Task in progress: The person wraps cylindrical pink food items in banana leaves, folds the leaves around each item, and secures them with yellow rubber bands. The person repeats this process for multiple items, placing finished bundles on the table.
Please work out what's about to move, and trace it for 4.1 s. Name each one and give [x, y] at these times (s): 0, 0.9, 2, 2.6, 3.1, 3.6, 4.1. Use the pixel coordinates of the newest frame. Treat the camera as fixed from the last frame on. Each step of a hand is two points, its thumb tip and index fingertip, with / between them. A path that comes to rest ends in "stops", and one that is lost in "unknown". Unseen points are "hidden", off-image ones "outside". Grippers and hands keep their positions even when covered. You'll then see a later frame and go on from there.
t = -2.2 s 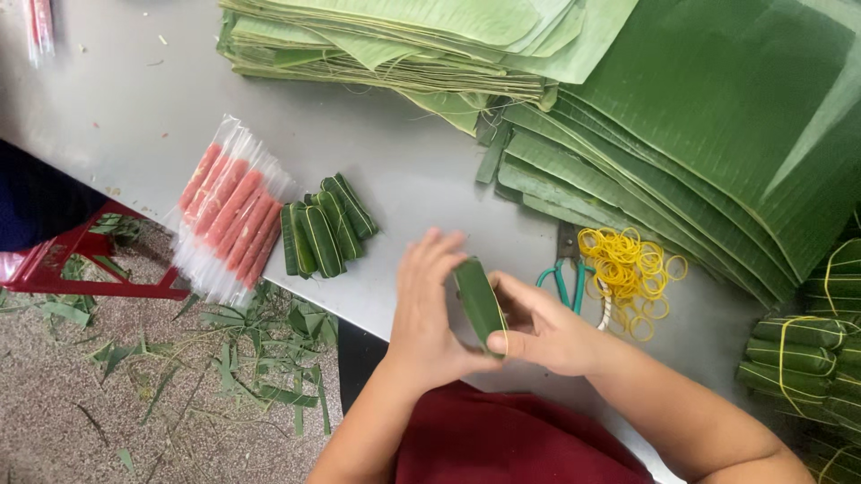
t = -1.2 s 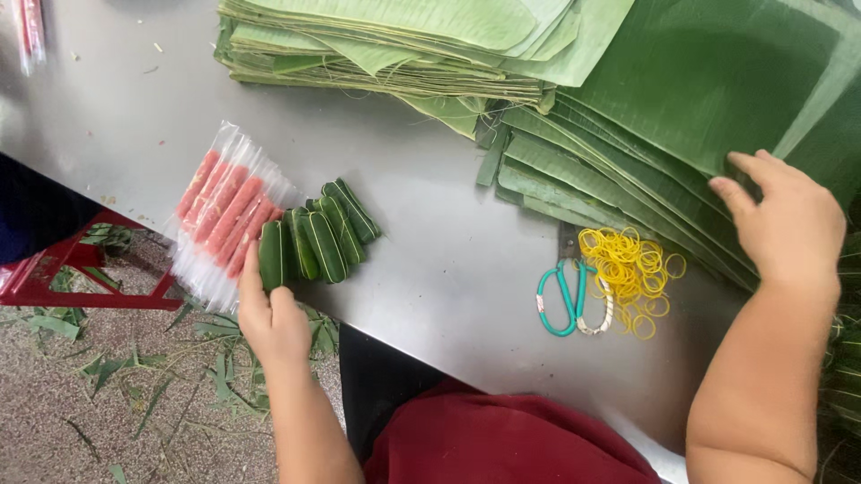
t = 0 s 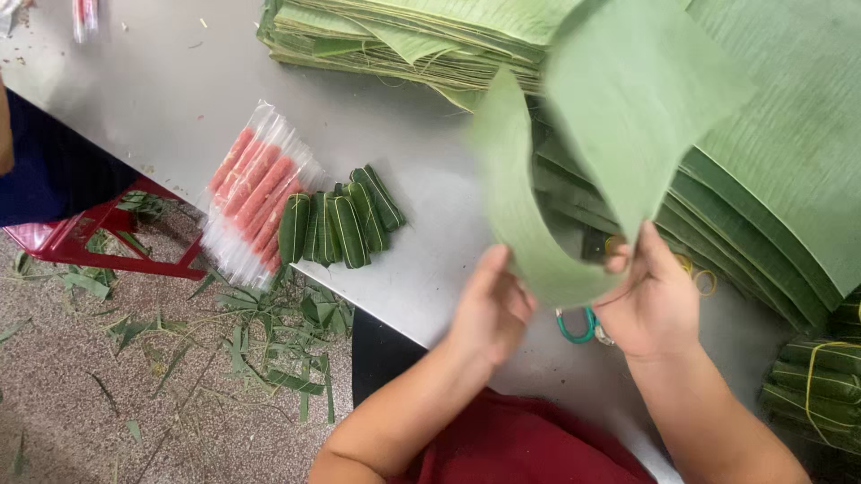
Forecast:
dark green banana leaf sheet: [612, 134] [534, 232] [486, 219] [420, 247] [345, 251] [477, 281] [456, 273]
narrow banana leaf strip: hidden hidden hidden [592, 207] [540, 230] [728, 174] [422, 272]
left hand: [500, 254]/[532, 244] [421, 245]/[434, 225] [418, 256]/[429, 235] [403, 248]/[398, 225] [374, 263]/[359, 234] [470, 270]/[424, 223] [411, 266]/[437, 248]
right hand: [654, 228]/[631, 226] [509, 324]/[503, 304] [525, 340]/[508, 300] [628, 240]/[601, 284] [525, 317]/[506, 328] [684, 310]/[678, 333] [521, 333]/[514, 356]

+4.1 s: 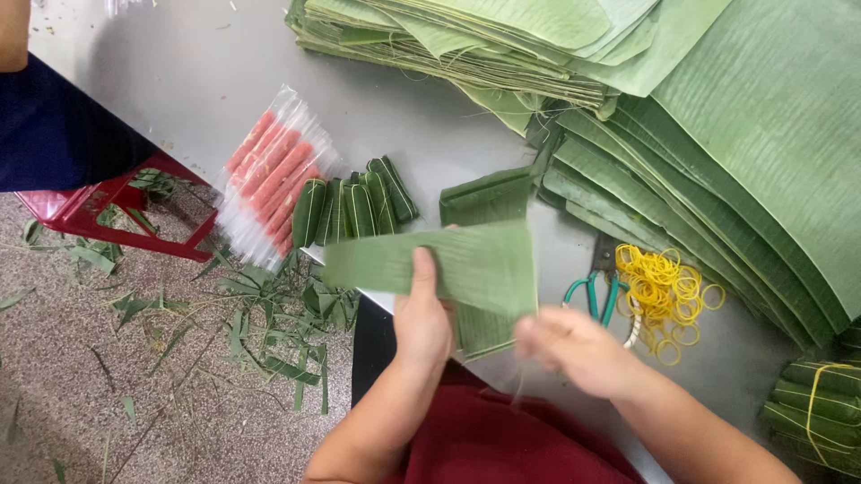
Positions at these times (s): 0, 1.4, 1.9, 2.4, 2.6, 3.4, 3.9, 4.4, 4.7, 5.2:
narrow banana leaf strip: [437, 265] [386, 237] [421, 246] [440, 249] [419, 241] [378, 219] [350, 204] [371, 197] [382, 193] [354, 231]
pale green banana leaf sheet: [518, 17] [518, 17] [518, 17] [495, 5] [504, 11] [513, 158] [609, 168] [561, 196] [522, 217] [781, 139]
left hand: [428, 259]/[453, 242] [419, 239]/[435, 234] [436, 259]/[463, 237] [451, 260]/[479, 243] [418, 241]/[459, 231] [415, 227]/[447, 211] [413, 239]/[420, 247] [412, 240]/[445, 220] [447, 257]/[462, 243] [408, 271]/[420, 253]
right hand: [532, 332]/[523, 355] [501, 240]/[496, 240] [514, 16]/[523, 8] [549, 24]/[552, 20] [646, 42]/[647, 35] [517, 251]/[513, 251] [621, 220]/[598, 238] [546, 262]/[548, 230] [575, 236]/[568, 215] [732, 166]/[668, 166]

